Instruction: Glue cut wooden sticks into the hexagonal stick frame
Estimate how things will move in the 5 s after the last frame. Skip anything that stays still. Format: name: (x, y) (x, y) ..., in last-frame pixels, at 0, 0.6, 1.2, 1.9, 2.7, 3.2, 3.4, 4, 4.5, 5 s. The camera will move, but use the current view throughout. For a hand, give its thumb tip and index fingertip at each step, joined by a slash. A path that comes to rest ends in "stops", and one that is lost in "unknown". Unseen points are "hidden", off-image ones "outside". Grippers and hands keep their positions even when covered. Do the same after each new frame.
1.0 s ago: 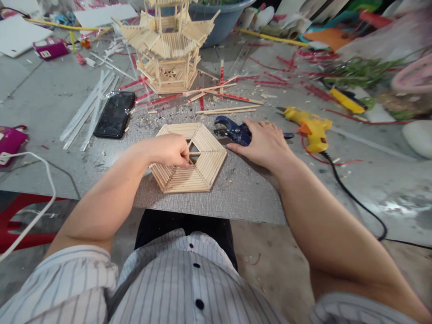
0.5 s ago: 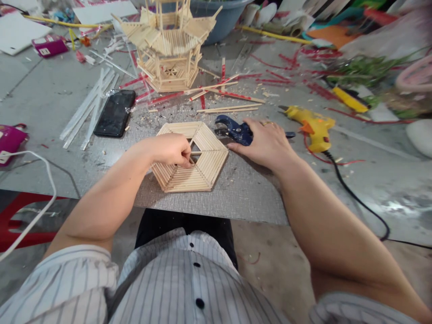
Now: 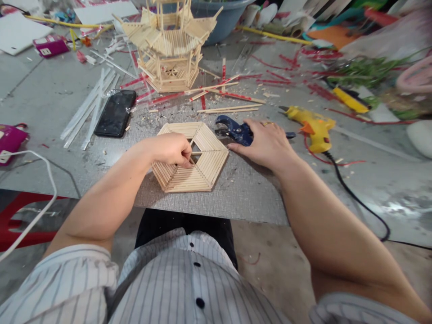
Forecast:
short wooden stick piece: (190, 165) (190, 165) (189, 164) (190, 164) (189, 164) (190, 164) (188, 164) (189, 166) (201, 134) (205, 134)
left hand: (190, 169)/(182, 168) (191, 167)/(182, 168) (187, 166)/(186, 168) (187, 167)/(186, 167) (186, 166)/(187, 168) (187, 164)/(184, 166) (184, 164)/(184, 167) (186, 168)/(183, 169) (202, 138)/(199, 142) (208, 136)/(199, 141)
right hand: (227, 145)/(239, 124) (227, 145)/(239, 123) (227, 145)/(239, 123) (227, 145)/(239, 124) (226, 146)/(238, 124) (226, 146)/(237, 125) (226, 145)/(238, 125) (226, 146)/(237, 125) (234, 141)/(238, 108) (226, 148)/(225, 123)

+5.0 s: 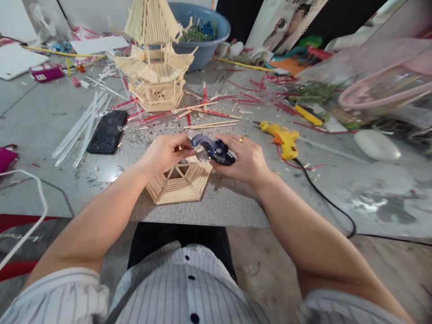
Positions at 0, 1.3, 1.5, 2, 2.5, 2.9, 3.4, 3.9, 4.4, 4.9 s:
blue-handled cutting pliers: (219, 150) (237, 106) (236, 104) (221, 125) (215, 146) (217, 147) (216, 148) (216, 149) (215, 149) (223, 139)
short wooden stick piece: (191, 149) (187, 144) (188, 143) (186, 140) (190, 148) (191, 148) (190, 149) (190, 149) (191, 151) (194, 144)
left hand: (194, 151)/(187, 155) (186, 146)/(184, 148) (186, 145)/(185, 147) (187, 141)/(184, 145) (194, 147)/(183, 155) (194, 148)/(189, 154) (194, 146)/(182, 158) (193, 148)/(182, 159) (193, 151)/(186, 158) (194, 148)/(195, 151)
right hand: (211, 160)/(209, 139) (243, 102)/(233, 90) (245, 92)/(236, 92) (220, 138)/(224, 111) (208, 157)/(206, 134) (208, 158)/(206, 136) (207, 159)/(205, 139) (209, 159)/(207, 142) (213, 161)/(209, 145) (218, 152)/(217, 135)

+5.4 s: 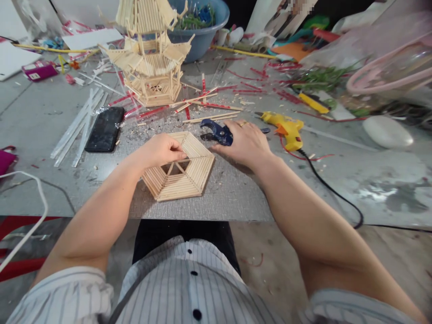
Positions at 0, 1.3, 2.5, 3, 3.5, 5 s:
yellow hot glue gun: (286, 128) (297, 107) (256, 111) (239, 125) (228, 138) (224, 145)
short wooden stick piece: (184, 154) (180, 151) (173, 122) (175, 125) stops
left hand: (184, 157)/(180, 161) (181, 157)/(180, 158) (175, 126)/(174, 131) (177, 129)/(174, 133) stops
right hand: (213, 146)/(221, 125) (288, 124)/(297, 114) (243, 132)/(245, 126) (223, 141)/(226, 139) (214, 148)/(220, 144) (210, 150)/(216, 148)

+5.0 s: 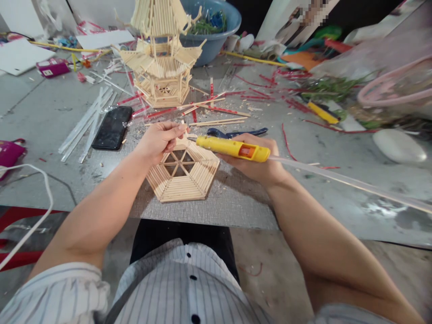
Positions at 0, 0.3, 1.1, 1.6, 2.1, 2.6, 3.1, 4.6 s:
yellow hot glue gun: (234, 148) (234, 149) (238, 144) (244, 134) (240, 136) (240, 136) (241, 136) (264, 118)
short wooden stick piece: (184, 129) (184, 129) (184, 129) (190, 136) (191, 138) (192, 139) (192, 138) (189, 151)
left hand: (185, 127)/(184, 135) (184, 127)/(185, 135) (186, 128)/(184, 135) (191, 140)/(189, 144) (192, 142)/(191, 146) (192, 142)/(191, 146) (192, 141)/(191, 145) (189, 152)/(186, 157)
right hand: (216, 153)/(222, 152) (217, 154)/(220, 151) (219, 152)/(228, 149) (221, 147)/(229, 141) (220, 150)/(225, 141) (220, 150)/(225, 141) (220, 150)/(225, 140) (240, 129)/(251, 130)

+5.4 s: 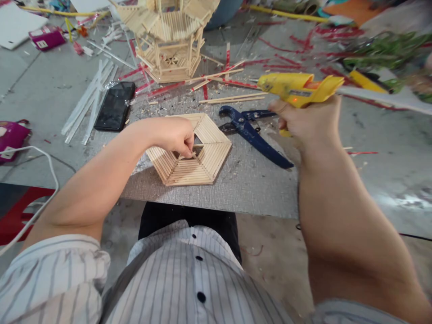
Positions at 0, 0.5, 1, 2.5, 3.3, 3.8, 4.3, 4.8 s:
right hand: (265, 106)/(280, 105) (265, 105)/(279, 103) (264, 106)/(278, 105) (259, 104)/(277, 104) stops

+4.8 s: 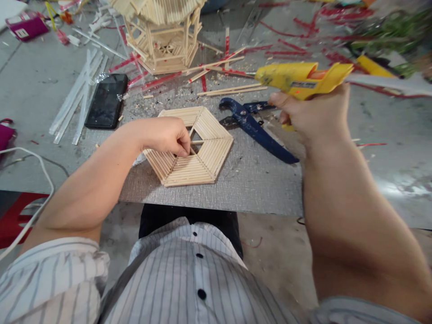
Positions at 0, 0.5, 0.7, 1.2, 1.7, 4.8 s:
yellow hot glue gun: (302, 81) (302, 81) (302, 81) (301, 81) (300, 82) (337, 96)
left hand: (185, 157)/(186, 158) (185, 157)/(186, 158) (185, 157)/(185, 158) (185, 157)/(186, 158) (184, 157)/(186, 158) (173, 111)/(169, 112)
right hand: (260, 96)/(282, 100) (260, 97)/(283, 100) (258, 98)/(280, 98) (264, 99)/(278, 96) (264, 98)/(277, 97) (346, 82)/(364, 75)

